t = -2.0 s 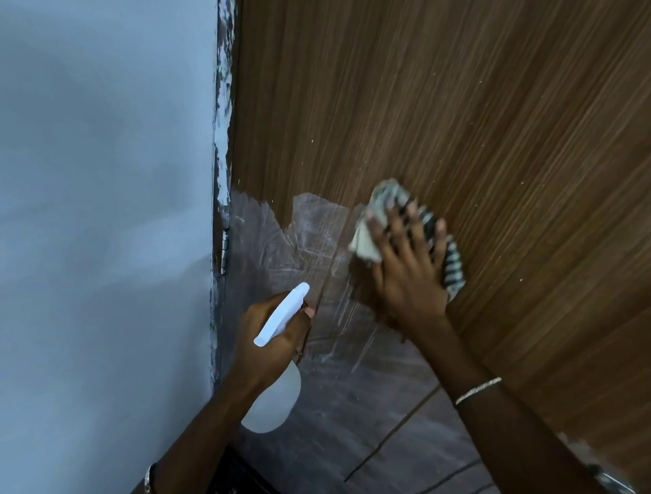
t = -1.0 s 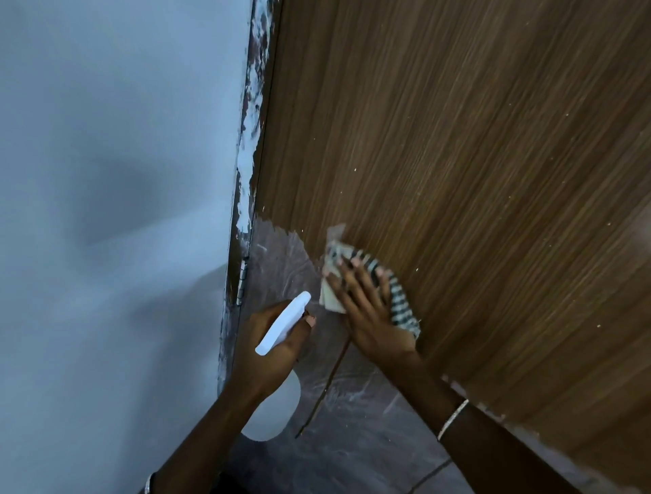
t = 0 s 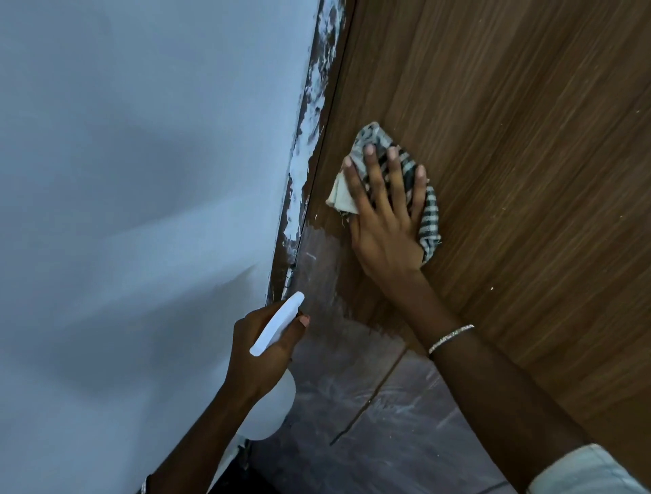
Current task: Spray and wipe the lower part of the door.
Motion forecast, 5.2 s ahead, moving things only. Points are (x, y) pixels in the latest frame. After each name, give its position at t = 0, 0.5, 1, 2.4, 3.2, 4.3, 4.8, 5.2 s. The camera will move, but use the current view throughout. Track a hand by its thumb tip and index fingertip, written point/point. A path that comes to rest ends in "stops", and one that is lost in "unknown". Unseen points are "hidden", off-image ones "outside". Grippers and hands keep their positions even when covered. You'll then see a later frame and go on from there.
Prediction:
white spray bottle: (271, 369) (235, 370) (226, 379) (247, 397) (295, 439) (298, 476) (308, 470) outside
green and white striped cloth: (386, 188) (334, 268) (325, 294) (333, 313) (438, 312) (367, 369) (409, 392) (518, 359)
left hand: (301, 322)/(290, 310) (269, 323)/(263, 312) (263, 328)/(256, 320) (277, 355)/(275, 357) (323, 392)/(321, 388) (325, 417)/(321, 412) (338, 415)/(334, 410) (390, 460)/(393, 461)
right hand: (363, 203)/(359, 157) (324, 281)/(303, 243) (318, 304)/(302, 276) (325, 326)/(310, 296) (427, 330)/(412, 294) (356, 387)/(339, 356) (399, 409)/(378, 381) (500, 371)/(495, 340)

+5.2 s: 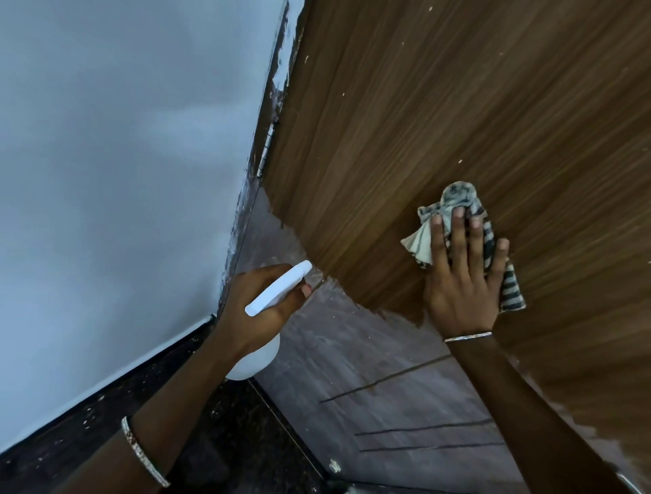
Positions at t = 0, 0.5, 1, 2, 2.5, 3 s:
white spray bottle: (265, 322) (289, 379) (324, 412) (413, 423) (432, 427) (454, 436)
green and white striped cloth: (463, 244) (473, 298) (414, 340) (548, 382) (519, 401) (515, 423)
left hand: (306, 284)/(308, 285) (329, 334)/(325, 332) (368, 368)/(363, 366) (455, 396)/(453, 405) (472, 419)/(481, 413) (508, 437)/(506, 446)
right hand: (443, 257)/(447, 219) (455, 313)/(452, 273) (408, 354)/(390, 324) (502, 366)/(577, 376) (478, 381)/(533, 387) (465, 404)/(528, 416)

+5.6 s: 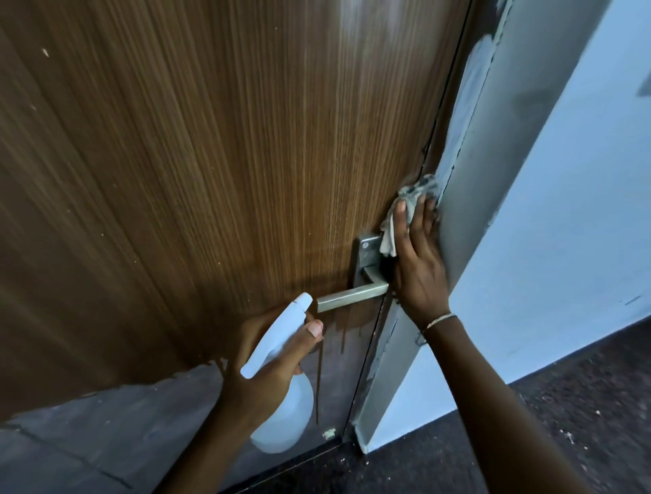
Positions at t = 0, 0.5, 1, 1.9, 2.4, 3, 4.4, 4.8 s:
white spray bottle: hidden hidden (315, 343) (307, 429) (294, 443) outside (240, 493) outside
green and white striped cloth: hidden hidden (415, 164) (359, 325) (371, 329) (320, 338) (295, 320) (299, 348)

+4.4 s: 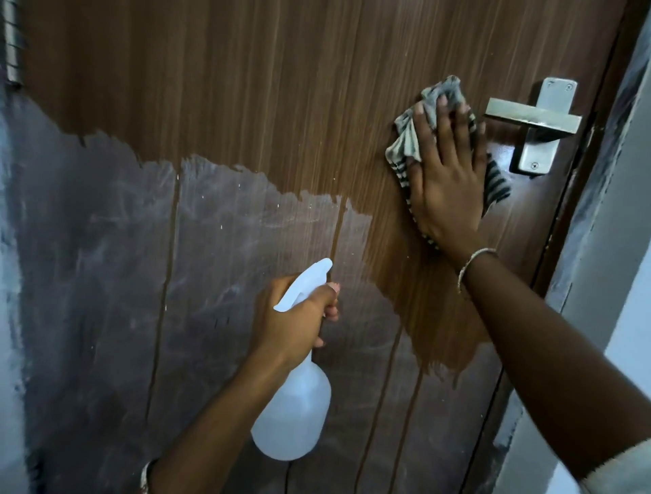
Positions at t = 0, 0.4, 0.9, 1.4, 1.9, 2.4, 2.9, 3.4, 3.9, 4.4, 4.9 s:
white spray bottle: (297, 362) (273, 371) (209, 377) (145, 366) (138, 350) (138, 324) (120, 312) (82, 299) outside outside outside
green and white striped cloth: (446, 158) (430, 228) (446, 234) (303, 191) (458, 237) (238, 177) (352, 204) (238, 170) (92, 139) (175, 172) (47, 192)
left hand: (330, 278)/(326, 285) (310, 280)/(305, 282) (251, 274)/(246, 275) (185, 262)/(185, 265) (173, 252)/(176, 262) (159, 241)/(166, 250) (142, 233)/(149, 243) (99, 225)/(108, 234) (11, 211)/(23, 218) outside outside
right hand: (417, 154)/(431, 107) (406, 215)/(440, 180) (422, 226)/(442, 185) (282, 195)/(297, 154) (443, 222)/(481, 191) (211, 172)/(234, 133) (328, 187)/(367, 169) (212, 166)/(236, 130) (64, 139)/(74, 100) (147, 162)/(170, 129) (19, 197)/(36, 159)

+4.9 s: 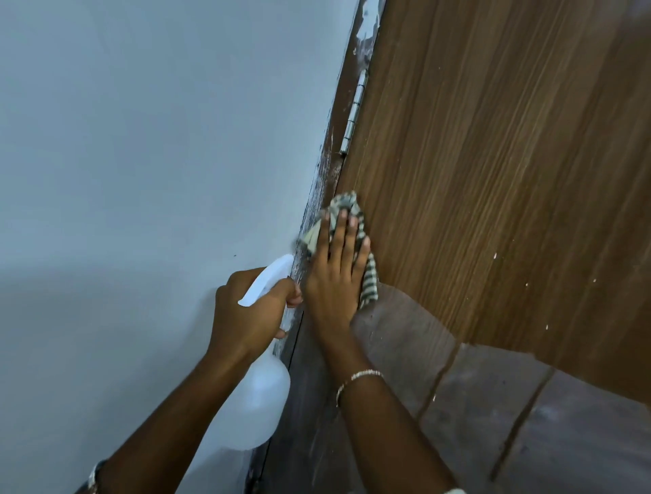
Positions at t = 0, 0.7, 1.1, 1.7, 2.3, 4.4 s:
white spray bottle: (259, 353) (241, 380) (242, 377) (276, 399) (276, 408) outside
green and white striped cloth: (341, 247) (340, 273) (374, 148) (428, 284) (346, 255) hidden
left hand: (288, 278)/(293, 289) (278, 309)/(286, 314) (278, 307)/(284, 311) (317, 319)/(313, 326) (307, 331)/(311, 335) (525, 417)/(536, 427)
right hand: (319, 249)/(342, 218) (321, 278)/(338, 246) (351, 151)/(376, 120) (404, 289)/(432, 252) (331, 256)/(343, 226) unknown

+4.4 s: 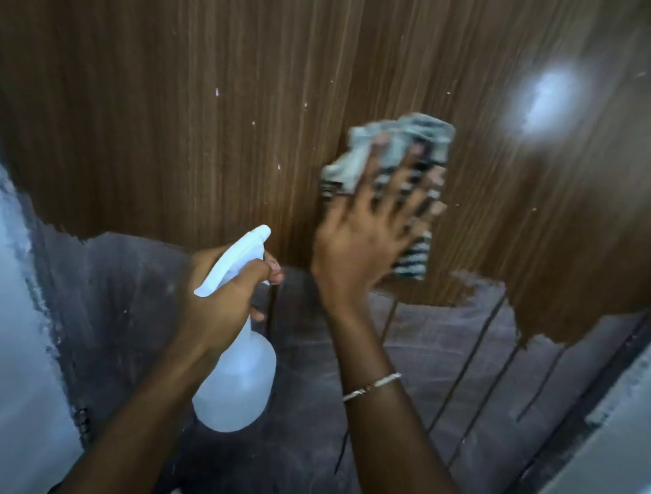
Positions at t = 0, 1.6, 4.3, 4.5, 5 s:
white spray bottle: (237, 331) (388, 370) (221, 417) (219, 409) (187, 410)
green and white striped cloth: hidden (606, 333) (329, 273) (378, 287) (289, 266)
left hand: (266, 257)/(271, 262) (435, 310)/(435, 318) (261, 345)/(263, 336) (248, 339)/(246, 325) (216, 342)/(214, 332)

